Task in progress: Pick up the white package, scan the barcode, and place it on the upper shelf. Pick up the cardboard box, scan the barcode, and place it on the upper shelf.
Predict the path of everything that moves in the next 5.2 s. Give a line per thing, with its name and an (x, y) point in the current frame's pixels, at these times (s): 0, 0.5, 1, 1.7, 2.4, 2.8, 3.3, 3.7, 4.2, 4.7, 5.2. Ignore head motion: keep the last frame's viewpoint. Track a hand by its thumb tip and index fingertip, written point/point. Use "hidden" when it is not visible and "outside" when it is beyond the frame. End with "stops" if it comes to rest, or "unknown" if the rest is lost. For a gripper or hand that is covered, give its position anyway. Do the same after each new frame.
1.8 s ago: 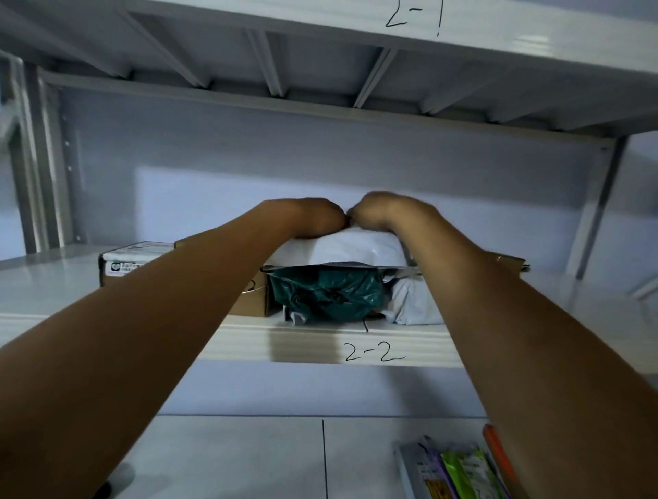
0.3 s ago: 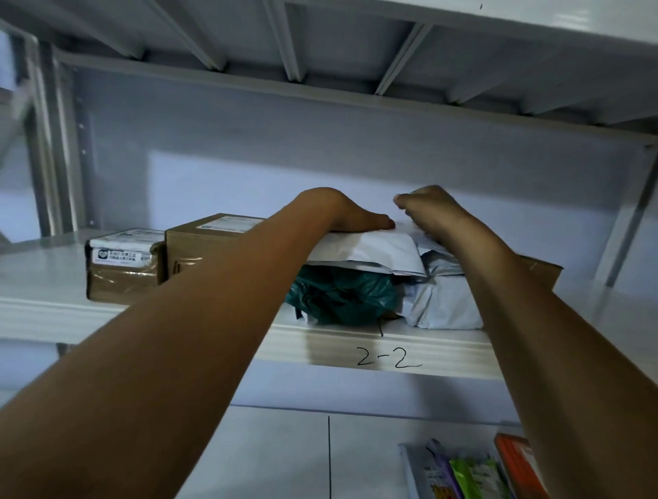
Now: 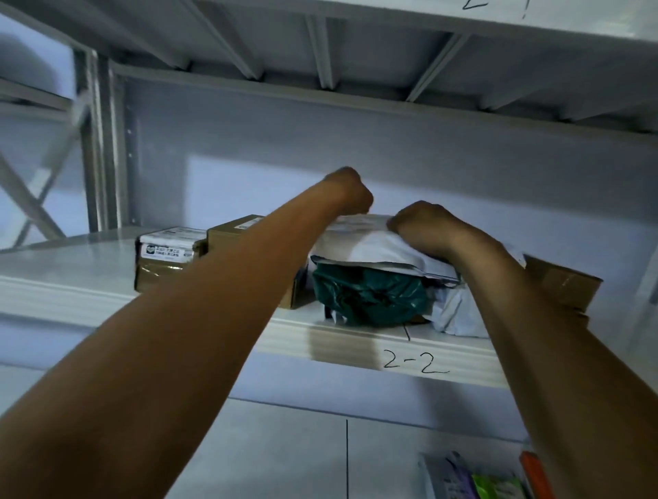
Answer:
brown box with handwritten numbers: (245, 252) (264, 267) stops
small taped brown box with white label: (168, 257) (168, 257) (168, 257) (168, 257) (168, 269) (177, 273) stops
left hand: (365, 210)/(353, 210) (297, 225)/(266, 226) (292, 223)/(257, 228) (290, 220)/(265, 224) (182, 232)/(171, 238) (190, 224)/(185, 237) (194, 218)/(177, 214) (204, 266)/(190, 285) (275, 358)/(257, 377) (347, 396)/(322, 415) (431, 439)/(426, 443)
right hand: (391, 218)/(395, 236) (399, 224)/(406, 236) (400, 221)/(406, 235) (391, 214)/(390, 225) (253, 231)/(253, 242) (238, 225)/(248, 238) (230, 226)/(245, 222) (228, 253)/(228, 259) (285, 339)/(290, 346) (375, 387)/(378, 392) (489, 445)/(491, 456)

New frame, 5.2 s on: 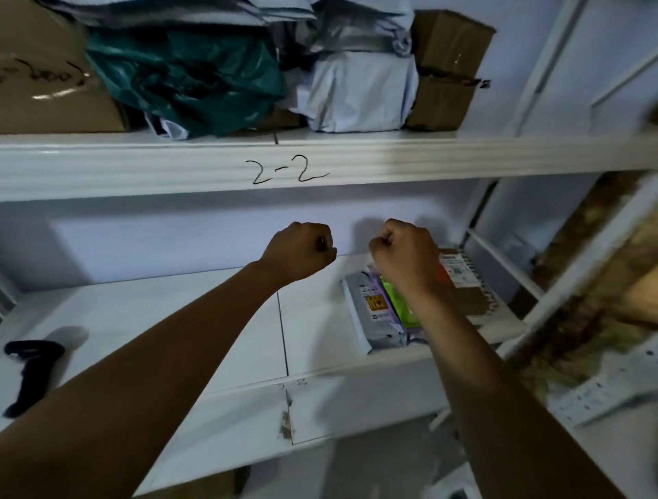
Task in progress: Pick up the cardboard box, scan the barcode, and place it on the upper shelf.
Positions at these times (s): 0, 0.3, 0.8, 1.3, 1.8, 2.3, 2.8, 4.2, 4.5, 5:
orange and brown cardboard box: (461, 283) (461, 283) (457, 273) (473, 262) (414, 233) (165, 295) outside (7, 329) (32, 315) (38, 308)
black corded barcode scanner: (33, 374) (33, 374) (33, 374) (33, 374) (33, 374) (33, 374) hidden (89, 327) (81, 327) (92, 301)
left hand: (332, 252)/(327, 255) (372, 254)/(369, 257) (428, 292)/(430, 291) (462, 286)/(458, 278) (405, 259)/(390, 243) (163, 328)/(143, 315) outside outside (29, 364)/(4, 336) (27, 349)/(8, 326)
right hand: (381, 241)/(383, 249) (427, 246)/(424, 252) (463, 276)/(482, 275) (484, 282)/(497, 283) (429, 263)/(438, 255) (199, 330)/(213, 307) (35, 358)/(45, 347) (92, 335)/(92, 335) (79, 326)/(78, 328) (85, 294)/(91, 305)

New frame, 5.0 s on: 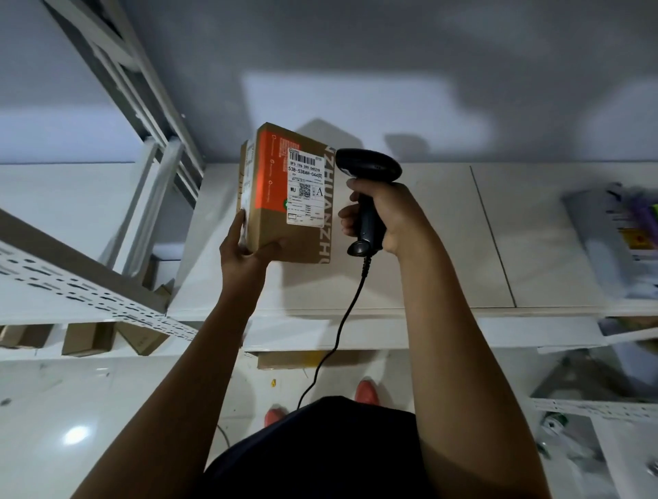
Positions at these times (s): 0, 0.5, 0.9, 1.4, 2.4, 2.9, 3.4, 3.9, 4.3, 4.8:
orange and brown cardboard box: (289, 196) (287, 196) (282, 195) (287, 195) (291, 198) (252, 219) (205, 239) (200, 235) (258, 227) (457, 253)
black corded barcode scanner: (368, 200) (378, 192) (374, 198) (372, 198) (377, 205) (354, 246) (289, 252) stops
left hand: (282, 241)/(251, 210) (283, 241)/(250, 211) (281, 244)/(247, 214) (284, 243)/(250, 209) (289, 246)/(252, 210) (252, 259)/(220, 246) (194, 278)/(173, 270) (178, 281)/(173, 263) (226, 282)/(222, 256) (419, 318)/(389, 272)
right hand: (346, 188)/(349, 201) (353, 177)/(356, 194) (348, 181)/(353, 198) (345, 182)/(349, 199) (351, 188)/(356, 203) (339, 237)/(338, 242) (285, 257)/(292, 251) (306, 248)/(315, 257) (301, 252)/(299, 245) (509, 304)/(481, 275)

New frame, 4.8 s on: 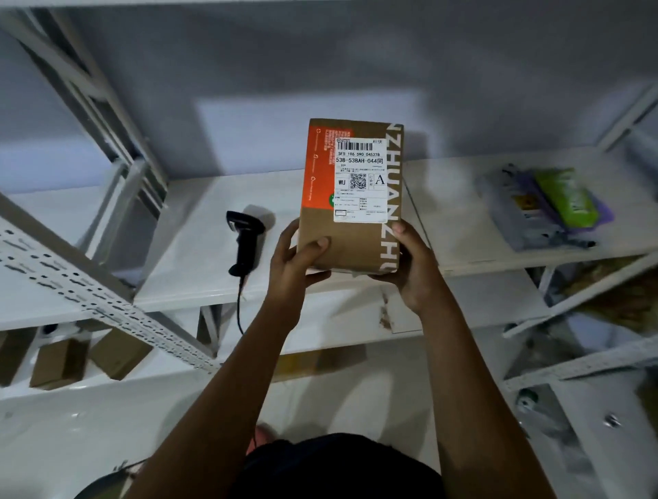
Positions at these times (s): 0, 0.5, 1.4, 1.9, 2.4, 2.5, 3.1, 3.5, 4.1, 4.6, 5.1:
orange and brown cardboard box: (352, 196) (460, 196) (579, 147) (639, 119) outside outside outside outside outside outside outside
left hand: (326, 243)/(309, 220) (486, 245)/(455, 219) outside outside outside outside outside outside outside outside outside
right hand: (390, 225)/(380, 217) (565, 231)/(533, 222) outside outside outside outside outside outside outside outside outside

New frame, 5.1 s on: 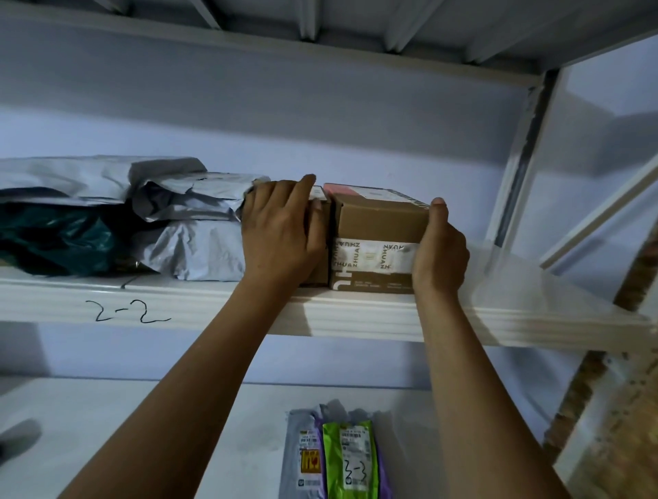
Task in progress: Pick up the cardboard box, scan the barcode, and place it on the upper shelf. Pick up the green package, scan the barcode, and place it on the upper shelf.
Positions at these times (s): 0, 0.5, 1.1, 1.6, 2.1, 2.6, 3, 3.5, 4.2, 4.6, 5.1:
bright green package: (351, 459) (351, 459) (351, 459) (351, 459) (352, 476) (357, 447) (305, 471) (175, 440) outside outside outside
left hand: (310, 203)/(307, 185) (319, 210)/(316, 201) (334, 275)/(315, 298) (305, 434)/(294, 448) (334, 473)/(331, 469) (328, 443)/(326, 444) (284, 479)/(285, 474) (103, 488)/(122, 467) outside outside outside
right hand: (445, 202)/(413, 221) (429, 198)/(465, 196) (371, 286)/(398, 274) (338, 448)/(338, 441) (362, 461)/(376, 460) (356, 446)/(370, 442) (307, 498)/(315, 473) (129, 498)/(138, 472) outside outside outside

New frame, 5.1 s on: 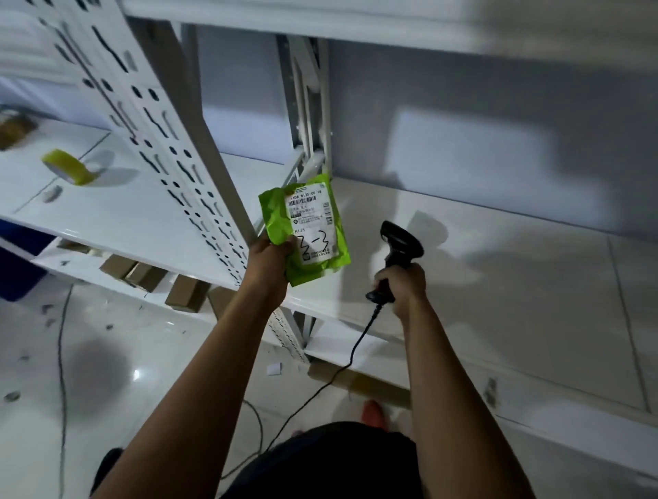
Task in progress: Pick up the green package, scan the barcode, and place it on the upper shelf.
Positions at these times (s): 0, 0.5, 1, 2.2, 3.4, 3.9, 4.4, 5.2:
black corded barcode scanner: (395, 262) (388, 225) (379, 229) (379, 236) (403, 238) (400, 265) (387, 266) hidden
bright green package: (305, 229) (322, 216) (295, 201) (299, 212) (299, 220) (313, 232) (331, 237) (440, 272)
left hand: (293, 246)/(297, 227) (326, 223)/(332, 205) (303, 197)/(316, 195) (294, 204)/(304, 204) (294, 217)/(305, 217) (302, 224)/(317, 226) (316, 229)/(332, 233) (436, 270)/(439, 253)
right hand: (373, 280)/(385, 275) (362, 224)/(370, 225) (355, 221)/(360, 224) (357, 228)/(360, 231) (381, 230)/(386, 234) (388, 262)/(390, 260) (387, 269)/(385, 267) (463, 286)/(460, 281)

